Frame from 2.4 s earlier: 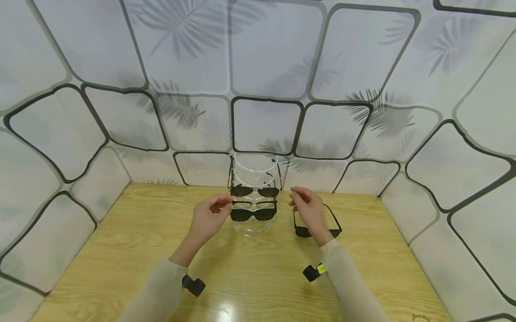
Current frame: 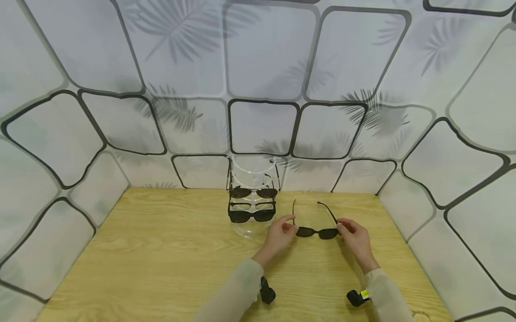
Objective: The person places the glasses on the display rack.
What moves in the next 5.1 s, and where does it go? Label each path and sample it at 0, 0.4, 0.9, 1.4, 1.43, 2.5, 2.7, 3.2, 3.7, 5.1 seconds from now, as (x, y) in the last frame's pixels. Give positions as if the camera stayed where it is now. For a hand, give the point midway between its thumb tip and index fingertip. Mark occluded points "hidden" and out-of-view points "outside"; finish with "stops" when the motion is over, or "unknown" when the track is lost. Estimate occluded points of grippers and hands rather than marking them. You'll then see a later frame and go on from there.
black narrow sunglasses: (317, 232) (317, 232) (318, 231) (324, 226) (323, 226) (324, 209) (321, 205) (305, 194) (288, 188) (260, 182)
left hand: (296, 221) (296, 222) (297, 221) (304, 215) (304, 215) (301, 198) (297, 193) (281, 183) (262, 176) (236, 170)
right hand: (337, 221) (337, 221) (337, 221) (344, 214) (345, 214) (347, 195) (343, 191) (329, 180) (311, 173) (284, 168)

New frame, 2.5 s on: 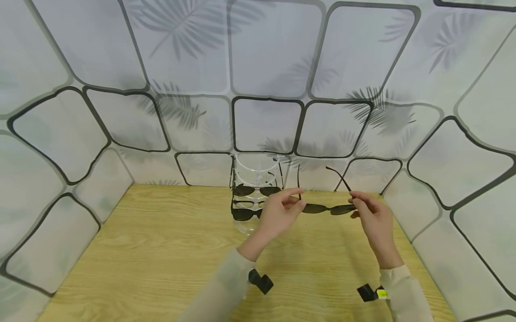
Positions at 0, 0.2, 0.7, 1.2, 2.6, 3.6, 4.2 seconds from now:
black narrow sunglasses: (328, 208) (324, 204) (309, 193) (291, 187) (264, 180) (260, 175) (260, 176)
left hand: (305, 197) (301, 192) (285, 181) (265, 174) (239, 168) (235, 164) (235, 164)
right hand: (351, 194) (347, 191) (333, 179) (315, 172) (287, 167) (282, 163) (281, 163)

